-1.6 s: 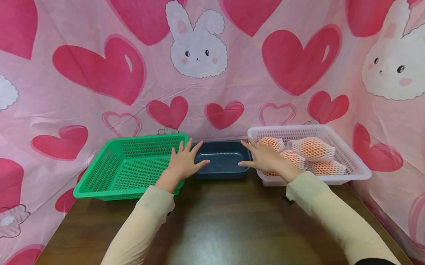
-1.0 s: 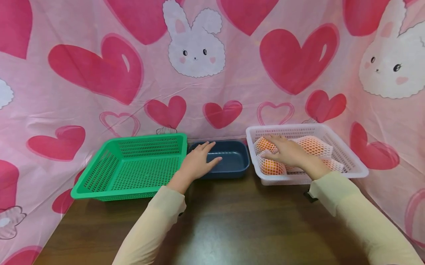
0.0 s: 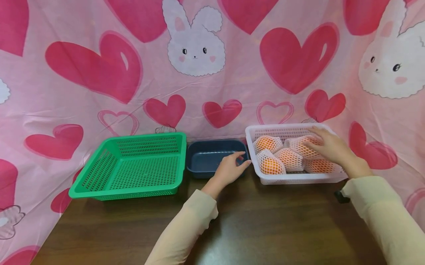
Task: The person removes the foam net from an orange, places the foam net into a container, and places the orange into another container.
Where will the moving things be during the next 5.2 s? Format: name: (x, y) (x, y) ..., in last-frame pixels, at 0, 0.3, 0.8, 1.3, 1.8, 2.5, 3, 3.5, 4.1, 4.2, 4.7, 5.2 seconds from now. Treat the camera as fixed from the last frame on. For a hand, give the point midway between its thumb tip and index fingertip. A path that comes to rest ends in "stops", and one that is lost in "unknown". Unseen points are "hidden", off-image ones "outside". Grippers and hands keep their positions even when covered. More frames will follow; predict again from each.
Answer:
orange: (307, 146) (307, 146) (307, 146) (308, 146) (308, 146) (308, 144) (298, 146) (286, 153) (268, 161) (264, 163) (247, 173) (237, 180)
white foam net: (305, 146) (305, 146) (305, 146) (306, 146) (306, 147) (306, 144) (296, 147) (285, 154) (266, 162) (263, 165) (245, 174) (235, 181)
left hand: (249, 157) (253, 160) (256, 161) (256, 161) (256, 163) (256, 164) (256, 164) (255, 165) (249, 167) (247, 169) (229, 172) (218, 183)
right hand: (308, 137) (311, 137) (308, 143) (307, 146) (308, 147) (307, 144) (297, 147) (284, 153) (266, 160) (263, 162) (246, 172) (235, 179)

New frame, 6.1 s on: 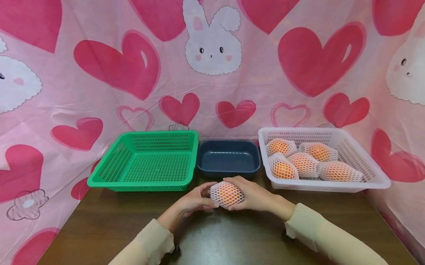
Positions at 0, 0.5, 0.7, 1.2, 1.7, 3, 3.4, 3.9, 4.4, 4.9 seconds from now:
orange: (228, 195) (225, 197) (226, 198) (224, 197) (222, 195) (219, 199) (217, 199) (215, 199) (211, 202) (211, 199)
white foam net: (227, 195) (224, 197) (224, 198) (225, 197) (224, 194) (220, 197) (219, 196) (218, 194) (213, 198) (214, 194)
left hand: (218, 196) (218, 194) (219, 195) (222, 195) (228, 194) (225, 193) (222, 191) (222, 189) (218, 193) (214, 194)
right hand: (226, 196) (223, 199) (226, 199) (235, 198) (229, 195) (229, 192) (228, 191) (224, 191) (218, 195) (219, 193)

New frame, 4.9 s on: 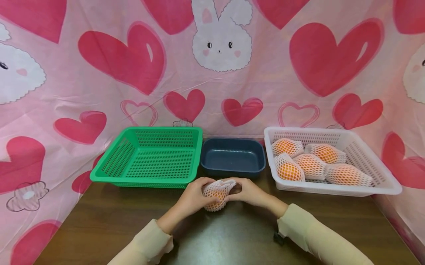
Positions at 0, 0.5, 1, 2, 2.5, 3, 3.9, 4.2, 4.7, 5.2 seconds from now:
white foam net: (217, 194) (217, 196) (217, 196) (217, 192) (216, 189) (218, 182) (219, 167) (219, 159) (222, 152) (225, 150)
left hand: (218, 194) (216, 193) (214, 189) (214, 193) (215, 193) (219, 197) (217, 201) stops
right hand: (223, 193) (222, 190) (217, 193) (221, 191) (221, 188) (221, 182) (223, 164) (224, 158) (227, 151) (230, 150)

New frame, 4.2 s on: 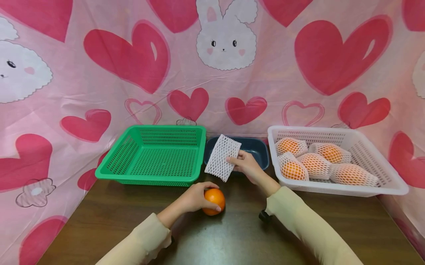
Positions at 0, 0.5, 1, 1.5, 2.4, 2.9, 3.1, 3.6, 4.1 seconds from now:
orange: (213, 202) (213, 202) (214, 202) (213, 202) (213, 202) (214, 203) (213, 202) (214, 197) (203, 186)
white foam net: (222, 158) (225, 151) (228, 149) (229, 153) (230, 157) stops
left hand: (220, 200) (220, 200) (220, 201) (220, 201) (220, 200) (220, 200) (220, 198) (221, 191) (209, 180)
right hand: (227, 156) (230, 150) (234, 149) (235, 154) (239, 155) (241, 151) (240, 149) (233, 149) (222, 155)

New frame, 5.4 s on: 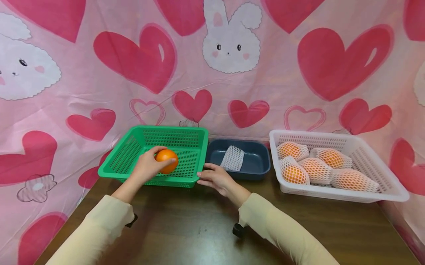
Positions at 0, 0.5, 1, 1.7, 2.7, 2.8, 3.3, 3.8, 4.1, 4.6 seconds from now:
orange: (166, 161) (150, 160) (141, 164) (138, 168) (135, 167) stops
left hand: (168, 154) (151, 152) (142, 159) (138, 167) (135, 164) (134, 163) (135, 163) (137, 155) (143, 149) (162, 146)
right hand: (200, 170) (199, 170) (199, 170) (199, 170) (199, 170) (199, 170) (200, 170) (206, 166) (213, 162) (234, 157)

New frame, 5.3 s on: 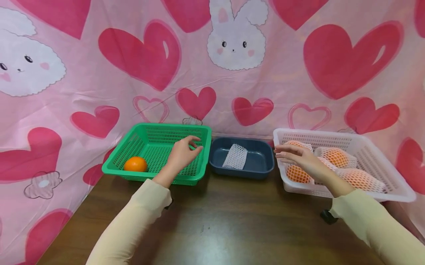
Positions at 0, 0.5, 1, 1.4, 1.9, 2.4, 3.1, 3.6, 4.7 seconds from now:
orange in white foam net: (324, 165) (324, 165) (324, 165) (324, 165) (324, 165) (318, 166) (319, 167) (325, 161) (317, 159)
left hand: (201, 145) (222, 151) (248, 161) (270, 165) (284, 173) stops
right hand: (280, 151) (307, 156) (315, 162) (318, 165) (318, 167) (317, 167) (319, 167) (327, 163) (318, 161)

